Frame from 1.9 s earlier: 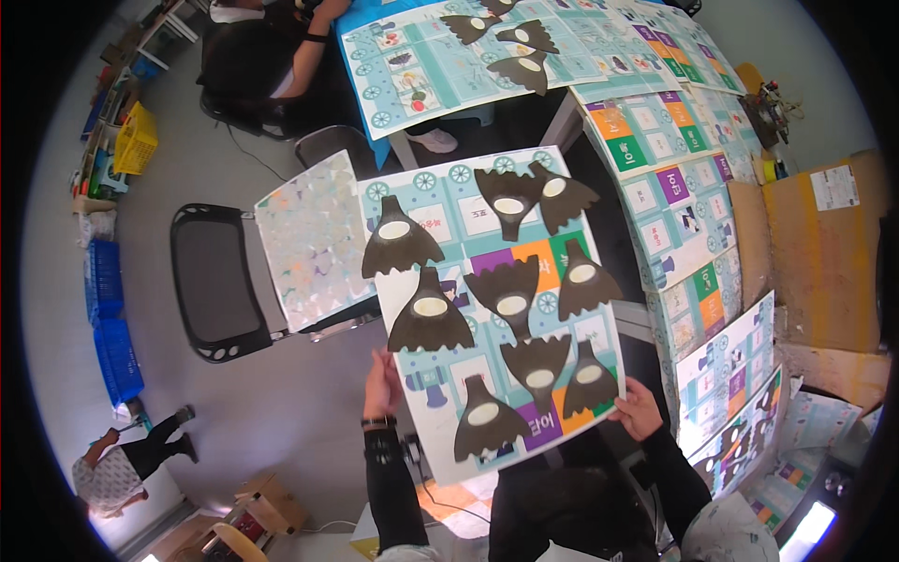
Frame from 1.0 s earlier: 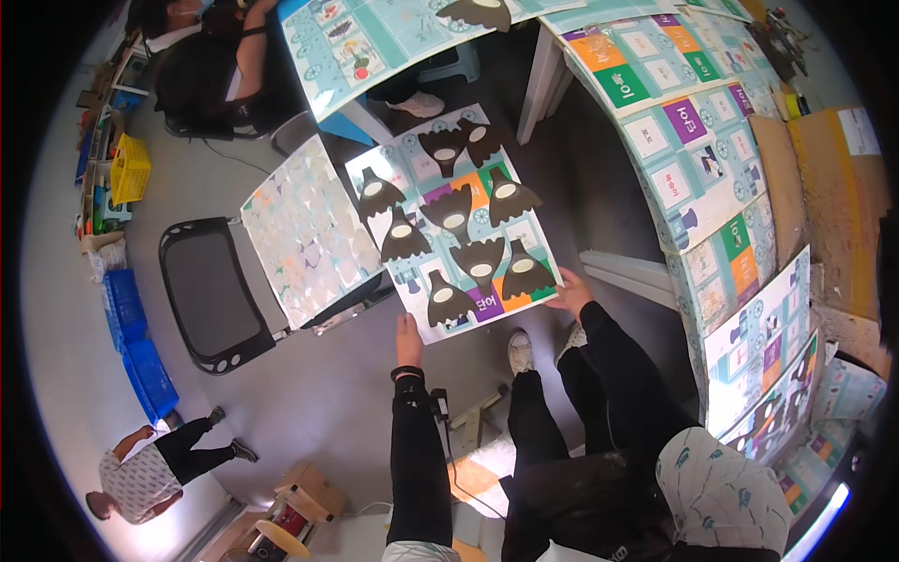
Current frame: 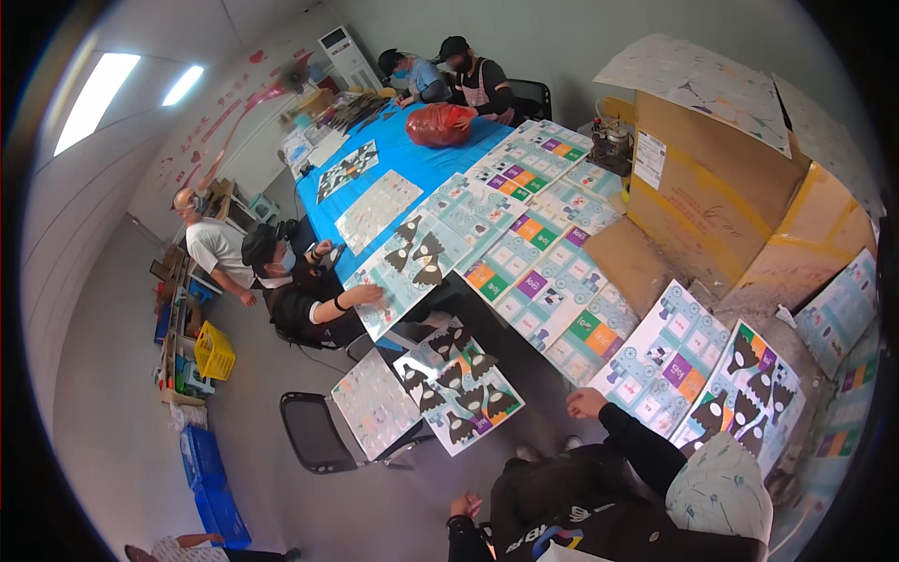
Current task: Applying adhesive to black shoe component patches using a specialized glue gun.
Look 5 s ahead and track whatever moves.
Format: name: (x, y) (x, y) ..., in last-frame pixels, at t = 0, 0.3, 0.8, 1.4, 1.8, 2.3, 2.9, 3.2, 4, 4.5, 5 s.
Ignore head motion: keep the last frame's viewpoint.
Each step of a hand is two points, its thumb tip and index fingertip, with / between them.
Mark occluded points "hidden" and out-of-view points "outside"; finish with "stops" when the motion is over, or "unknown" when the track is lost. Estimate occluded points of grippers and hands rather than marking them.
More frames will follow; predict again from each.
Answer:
black shoe patch: hidden hidden hidden hidden (697, 452) (697, 452) (697, 452) (697, 452) (697, 452) (697, 452) (679, 446)
left hand: (464, 490)/(470, 493) (463, 494)/(468, 495) (465, 492)/(469, 492) (467, 498)/(471, 497) (434, 503)/(423, 485) (412, 511)/(397, 484) (440, 498)/(431, 471) (456, 490)/(460, 463) (464, 499)/(483, 478) (665, 447)/(656, 429) (674, 453)/(681, 431)
right hand: (572, 404)/(567, 404) (589, 390)/(582, 391) (594, 386)/(591, 383) (597, 399)/(592, 396) (593, 479)/(586, 457) (563, 519)/(540, 483) (543, 539)/(539, 513) (545, 548)/(538, 515) (618, 551)/(643, 523) (717, 498)/(734, 491) (715, 497)/(720, 496)

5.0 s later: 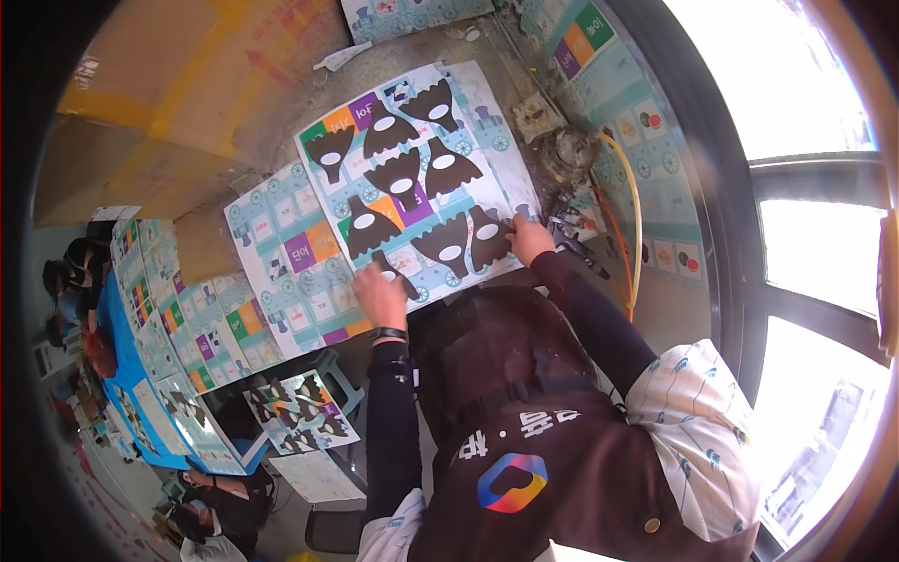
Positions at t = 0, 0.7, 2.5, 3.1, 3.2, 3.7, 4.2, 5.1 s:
glue spray gun with hose: (569, 236) (560, 229) (510, 252) (466, 258) (470, 260) (483, 251) (476, 258) (397, 281)
left hand: (402, 283)/(379, 267) (472, 264)/(473, 224) (439, 258)/(436, 231) (424, 269)/(427, 238) (424, 269)/(427, 238) (424, 268)/(427, 236) (384, 292)/(361, 278) (396, 304)/(381, 264)
right hand: (509, 238)/(516, 228) (564, 250)/(567, 217) (514, 274)/(510, 261) (482, 272)/(481, 267) (487, 275)/(486, 270) (495, 265)/(494, 257) (492, 279)/(483, 269) (419, 288)/(421, 281)

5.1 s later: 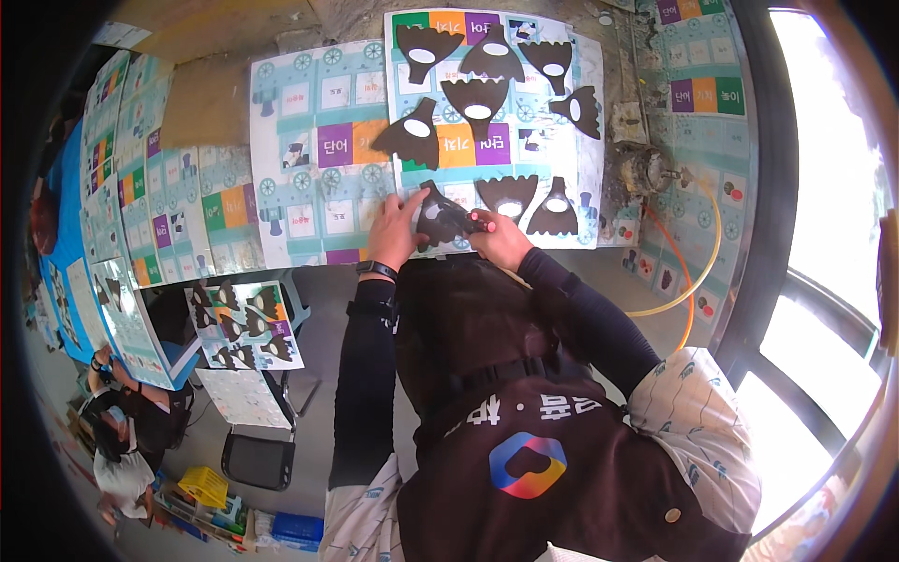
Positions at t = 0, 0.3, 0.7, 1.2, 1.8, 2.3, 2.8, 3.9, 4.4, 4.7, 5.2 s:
glue spray gun with hose: (461, 221) (473, 218) (475, 226) (494, 184) (479, 225) (473, 225) (463, 175) (453, 147) (495, 154) (588, 188) (557, 166)
left hand: (421, 239)/(426, 190) (421, 239)/(425, 190) (420, 240)/(424, 191) (388, 153)/(372, 131) (395, 166)/(399, 135) (395, 166)/(401, 134) (397, 164)/(408, 116) (399, 166)/(410, 110) (404, 175)/(379, 157) (454, 137)/(433, 119) (452, 118)/(447, 104)
right hand: (471, 234)/(470, 226) (477, 232)/(476, 223) (480, 238)/(480, 229) (499, 207)/(490, 197) (489, 245)/(489, 240) (482, 242)/(482, 233) (465, 195)/(466, 187) (452, 161)/(457, 159) (493, 177)/(491, 167) (586, 213)/(577, 194) (565, 193)/(556, 181)

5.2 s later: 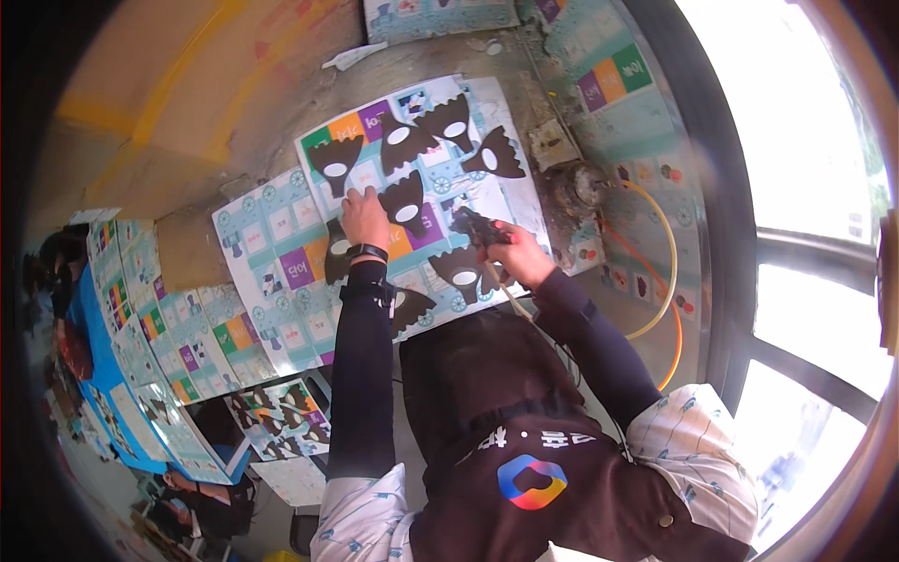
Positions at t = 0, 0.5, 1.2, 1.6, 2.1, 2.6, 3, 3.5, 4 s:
glue spray gun with hose: (478, 229) (431, 213) (436, 206) (439, 219) (443, 207) (461, 224) (556, 220) (545, 236) (489, 177)
black shoe patch: (403, 205) (382, 204) (382, 208) (383, 208) (385, 207) (374, 214) stops
black shoe patch: (496, 156) (496, 156) (496, 156) (496, 156) (496, 156) (496, 156) (496, 156) (467, 187) (463, 186)
right hand: (492, 253)/(484, 242) (436, 228)/(438, 227) (441, 222)/(445, 224) (445, 233)/(451, 238) (447, 225)/(450, 224) (470, 245)/(464, 242) (561, 242)/(548, 227) (551, 260)/(540, 248) (492, 194)/(492, 200)

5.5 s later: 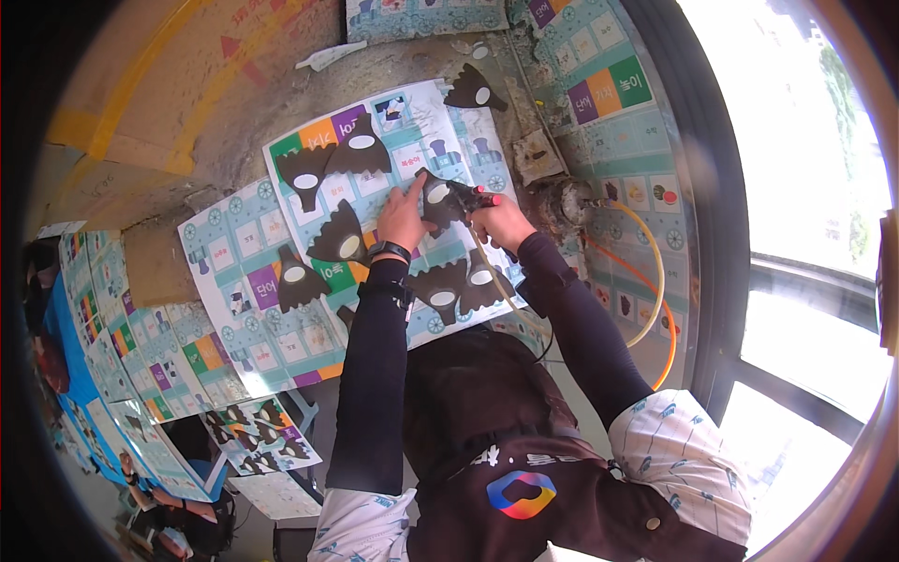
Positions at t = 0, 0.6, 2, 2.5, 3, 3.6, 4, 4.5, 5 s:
glue spray gun with hose: (468, 198) (467, 148) (401, 118) (407, 120) (346, 145) (323, 157) (333, 160) (338, 153) (336, 165)
black shoe patch: (360, 150) (360, 150) (378, 147) (377, 146) (390, 139) stops
left hand: (429, 228)/(423, 175) (371, 181)/(352, 164) (377, 174)/(360, 129) (365, 173)/(353, 139) (296, 185)/(290, 157) (295, 187)/(288, 170) (296, 185)/(290, 170) (296, 186)/(289, 170) (293, 185)/(283, 173)
right hand: (475, 217)/(477, 226) (470, 177)/(461, 173) (407, 137)/(412, 147) (413, 143)/(412, 149) (357, 173)/(351, 168) (329, 177)/(334, 188) (345, 182)/(352, 190) (349, 169)/(359, 179) (348, 181)/(355, 189)

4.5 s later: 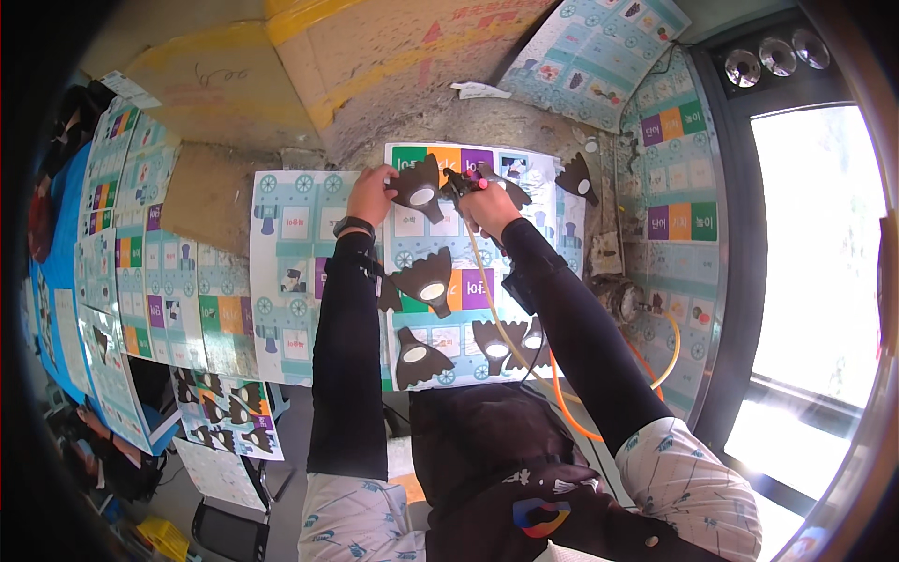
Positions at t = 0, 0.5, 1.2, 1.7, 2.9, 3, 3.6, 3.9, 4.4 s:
glue spray gun with hose: (461, 184) (458, 195) (571, 224) (644, 325) (578, 206) (575, 203) stops
black shoe patch: (419, 190) (419, 189) (409, 181) (395, 181) stops
black shoe patch: (577, 180) (577, 180) (577, 180) (577, 180) (525, 189) stops
left hand: (392, 192)/(394, 175) (392, 190)/(388, 174) (400, 166)/(389, 157) (514, 194)/(516, 190) (485, 177)/(481, 167) stops
right hand: (465, 204)/(469, 216) (464, 215)/(467, 224) (561, 248)/(552, 237) (637, 348)/(630, 326) (574, 228)/(566, 231) (570, 223)/(563, 228) (557, 222)/(555, 233) (562, 215)/(560, 228) (565, 222)/(563, 233)

